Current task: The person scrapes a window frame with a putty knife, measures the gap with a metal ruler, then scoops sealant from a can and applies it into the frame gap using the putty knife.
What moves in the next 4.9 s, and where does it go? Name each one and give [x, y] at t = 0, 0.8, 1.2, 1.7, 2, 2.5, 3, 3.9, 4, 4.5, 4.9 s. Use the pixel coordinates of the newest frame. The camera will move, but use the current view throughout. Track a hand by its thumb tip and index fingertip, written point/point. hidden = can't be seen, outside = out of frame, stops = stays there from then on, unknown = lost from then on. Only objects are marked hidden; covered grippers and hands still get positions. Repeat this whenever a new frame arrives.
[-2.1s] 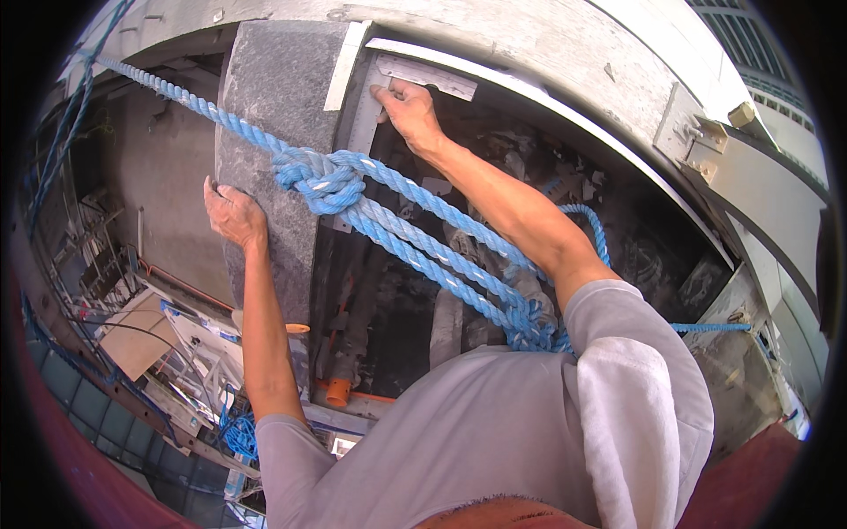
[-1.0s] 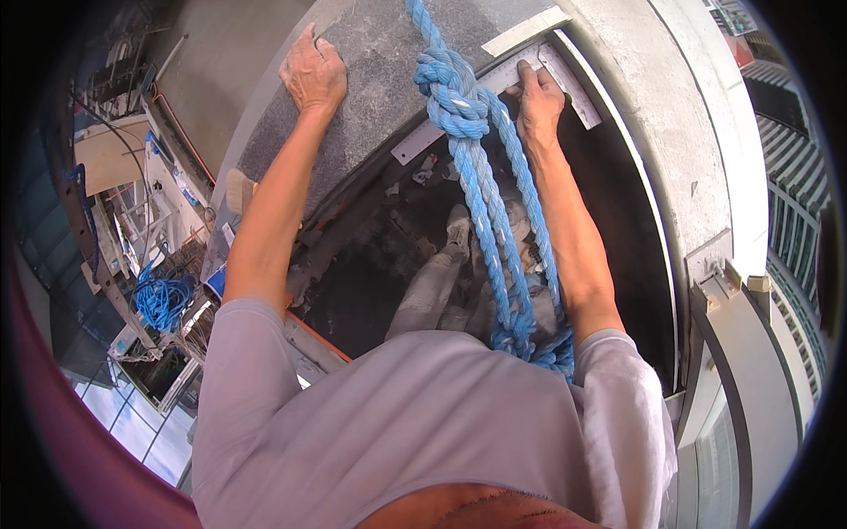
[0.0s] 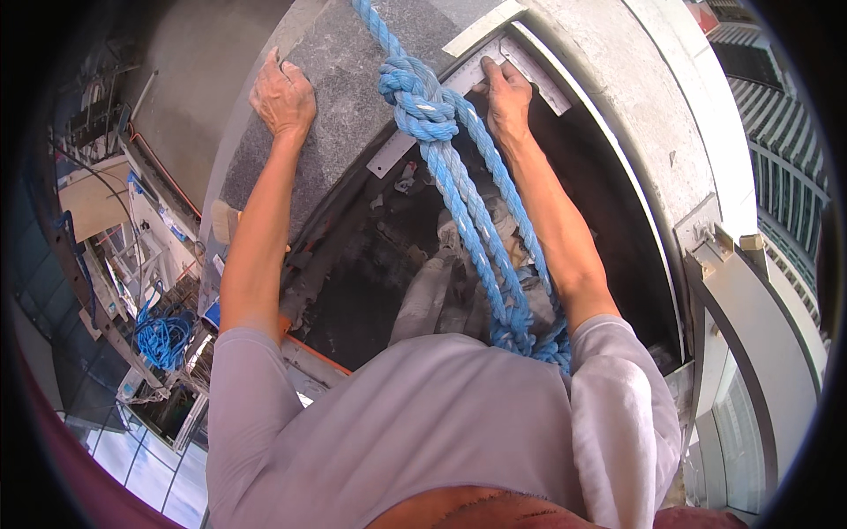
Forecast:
metal L-shaped square ruler: [466, 77] [465, 76] [464, 75] [455, 84] [447, 93] [448, 109] [581, 71] hidden hidden hidden hidden
left hand: [290, 63]/[273, 49] [289, 64]/[272, 50] [287, 64]/[273, 49] [287, 64]/[272, 50] [287, 65]/[272, 51] [285, 65]/[270, 50] [287, 63]/[273, 48] [322, 33]/[299, 23] [340, 13]/outside [382, 277]/[381, 266] [393, 307]/[392, 304]
right hand: [485, 59]/[479, 71] [481, 60]/[479, 76] [480, 60]/[477, 74] [467, 72]/[461, 80] [459, 82]/[455, 89] [459, 96]/[457, 106] [600, 15]/[585, 8] [633, 39]/[632, 25] [678, 27]/[678, 14] [229, 344]/[221, 343] [372, 337]/[370, 334]

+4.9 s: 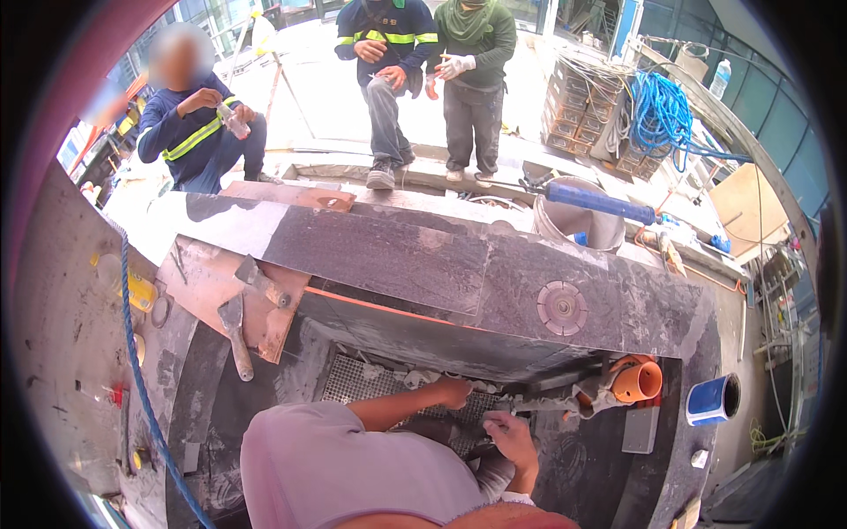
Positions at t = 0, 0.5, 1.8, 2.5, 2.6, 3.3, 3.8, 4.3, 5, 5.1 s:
wide putty knife: [236, 331] [236, 331] [303, 371] [323, 429] [321, 424] [391, 384] [359, 403] [359, 412] [332, 435] [335, 445]
narrow putty knife: [261, 282] [261, 282] [317, 328] [332, 329] [354, 339] [403, 388] [394, 380] [415, 357] [377, 367] [374, 353]
left hand: [462, 402]/[461, 396] [373, 470]/[370, 469] [314, 406]/[293, 381] [330, 444]/[328, 435] [327, 442]/[326, 431] [400, 411]/[396, 398] [356, 424]/[359, 412] [360, 432]/[362, 419] [337, 449]/[333, 446] [336, 457]/[334, 455]
right hand: [491, 424]/[492, 414] [467, 397]/[462, 390] [325, 355]/[319, 327] [335, 334]/[339, 346] [361, 346]/[365, 355] [408, 383]/[408, 396] [414, 392]/[388, 387] [440, 365]/[418, 360] [383, 379]/[375, 362] [377, 370]/[373, 356]

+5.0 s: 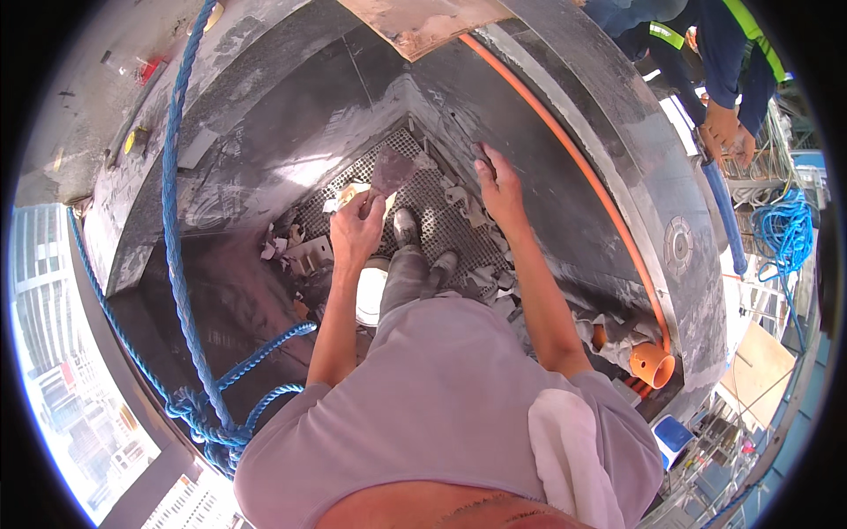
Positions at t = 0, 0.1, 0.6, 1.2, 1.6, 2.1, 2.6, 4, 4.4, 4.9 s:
wide putty knife: [381, 185] [375, 198] [419, 191] [514, 226] [521, 224] [492, 201] [483, 176] [449, 173] [526, 210] [606, 306]
narrow putty knife: [476, 148] [480, 134] [579, 267] [565, 322] [538, 294] [578, 324] [525, 237] hidden [546, 217] [611, 420]
left hand: [379, 201]/[374, 198] [371, 210]/[367, 208] [416, 201]/[409, 197] [495, 229]/[494, 218] [509, 227]/[509, 217] [484, 210]/[481, 204] [472, 195]/[468, 185] [438, 180]/[451, 211] [510, 206]/[500, 232] [579, 306]/[592, 293]
right hand: [481, 161]/[485, 140] [479, 150]/[481, 135] [562, 264]/[564, 268] [567, 317]/[561, 312] [533, 295]/[524, 292] [566, 327]/[569, 328] [525, 265]/[535, 246] [486, 201]/[487, 168] [535, 237]/[551, 221] [599, 407]/[589, 407]

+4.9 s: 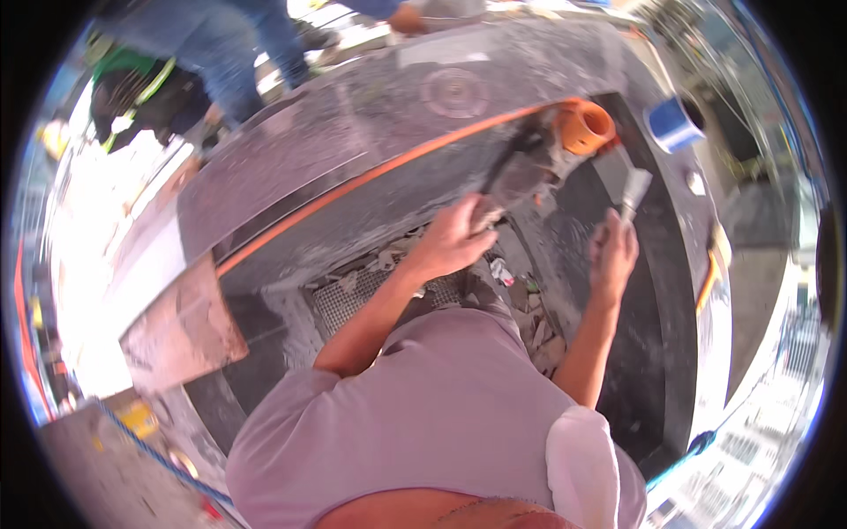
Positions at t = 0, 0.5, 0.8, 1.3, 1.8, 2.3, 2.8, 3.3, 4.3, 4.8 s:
wide putty knife: [503, 198] [636, 62] [652, 74] [612, 22] [186, 180] [183, 162] [148, 218] [144, 401] [159, 384] [164, 387]
narrow putty knife: [629, 202] [726, 156] [718, 149] hidden hidden hidden hidden [130, 266] [143, 332] [158, 331]
blue and white sealant can: [675, 123] [675, 123] [669, 121] [649, 68] [269, 116] [239, 94] [196, 152] [137, 350] [149, 355] [153, 354]
left hand: [495, 232]/[486, 211] [643, 108]/[636, 92] [661, 122]/[660, 107] [640, 74]/[620, 46] [253, 167]/[235, 178] [214, 173]/[199, 172] [181, 213]/[175, 223] [136, 380]/[143, 364] [182, 359]/[158, 380] [185, 357]/[161, 380]
right hand: [611, 214]/[607, 224] [700, 143]/[704, 137] [702, 133]/[691, 136] [682, 85]/[668, 73] [342, 35]/[322, 37] [290, 31]/[303, 33] [224, 73]/[224, 77] [123, 291]/[122, 286] [152, 327]/[139, 322] [161, 331]/[151, 321]

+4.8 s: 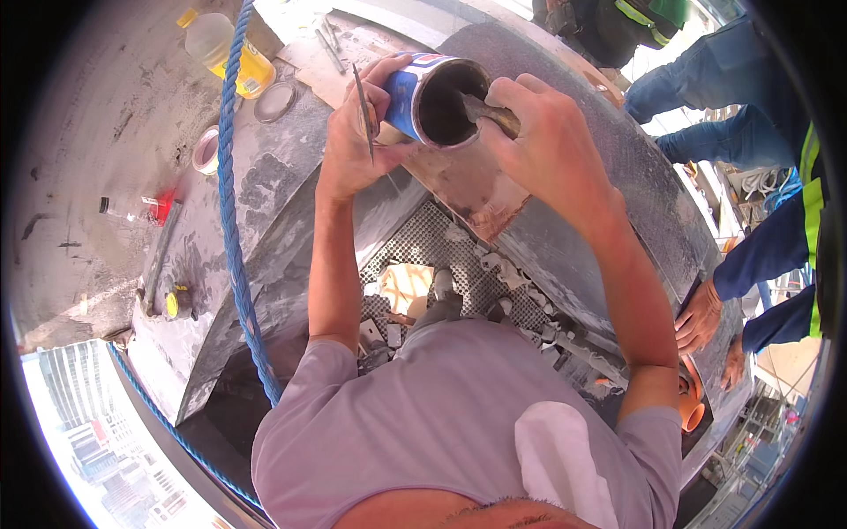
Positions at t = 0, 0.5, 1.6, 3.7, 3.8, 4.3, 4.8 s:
wide putty knife: [365, 116] [409, 125] [291, 58] [423, 133] [414, 134] [402, 155] [386, 167]
narrow putty knife: [484, 112] [485, 132] [448, 117] [680, 107] [666, 107] [631, 99] [609, 47]
blue and white sealant can: [434, 101] [460, 105] [346, 43] [337, 50] stops
left hand: [426, 144]/[379, 111] [445, 139]/[410, 106] [363, 51]/[318, 42] [407, 152]/[414, 157] [403, 154]/[408, 159] [394, 169]/[402, 169] [377, 184]/[388, 185]
right hand: [489, 120]/[493, 100] [489, 137]/[497, 140] [478, 138]/[479, 121] [679, 132]/[676, 121] [673, 127]/[665, 126] [652, 105]/[643, 102] [632, 57]/[621, 47]

